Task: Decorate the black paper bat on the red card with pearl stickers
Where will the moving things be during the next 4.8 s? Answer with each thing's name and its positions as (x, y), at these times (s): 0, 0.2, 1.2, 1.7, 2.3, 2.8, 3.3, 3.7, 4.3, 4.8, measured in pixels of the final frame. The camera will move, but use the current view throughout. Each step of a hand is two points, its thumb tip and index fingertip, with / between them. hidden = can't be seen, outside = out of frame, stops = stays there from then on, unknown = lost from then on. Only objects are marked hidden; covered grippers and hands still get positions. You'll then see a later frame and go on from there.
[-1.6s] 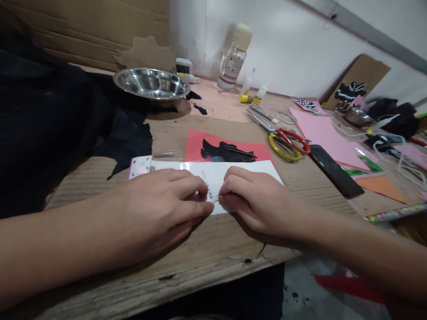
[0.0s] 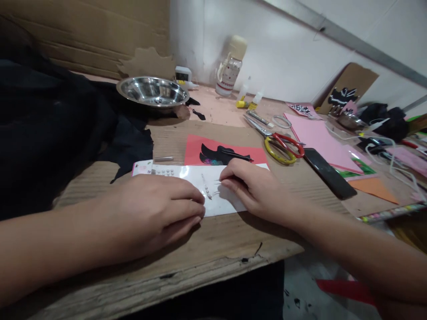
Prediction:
metal tweezers: (219, 182) (228, 167) (198, 154) (189, 156) hidden hidden (241, 122) stops
small pearl sticker: hidden (226, 166) (193, 153) (184, 157) hidden hidden hidden hidden hidden hidden
left hand: (200, 214)/(204, 217) (178, 154)/(176, 153) (176, 155)/(175, 154) (178, 156)/(178, 156) (185, 165)/(185, 152) (193, 177)/(202, 174) (213, 202)/(209, 203) (208, 198)/(202, 200) (191, 187)/(194, 191) (197, 180)/(192, 184)
right hand: (225, 180)/(223, 185) (235, 165)/(227, 170) (202, 160)/(191, 153) (196, 168)/(184, 157) (196, 161)/(179, 145) (229, 128)/(225, 123) (216, 152)/(212, 150) (211, 161)/(205, 163) (196, 232)/(197, 221) (194, 235)/(207, 227)

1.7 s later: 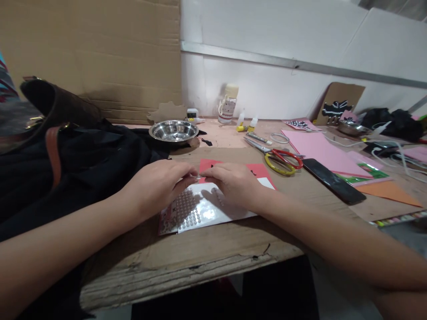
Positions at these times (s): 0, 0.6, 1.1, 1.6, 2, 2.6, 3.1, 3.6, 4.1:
metal tweezers: (202, 175) hidden hidden (241, 145) stops
left hand: (195, 176)/(194, 176) (201, 181)/(199, 173) (206, 191)/(213, 189) (224, 211)/(222, 213) (220, 209)/(215, 211) (206, 200)/(208, 204) (209, 194)/(206, 198) stops
right hand: (208, 185)/(199, 176) (208, 179)/(195, 168) (231, 150)/(227, 147) (223, 171)/(219, 169) (219, 177)/(215, 179) (212, 233)/(213, 228) (211, 235)/(221, 231) (208, 256)/(219, 241) (208, 263)/(219, 247)

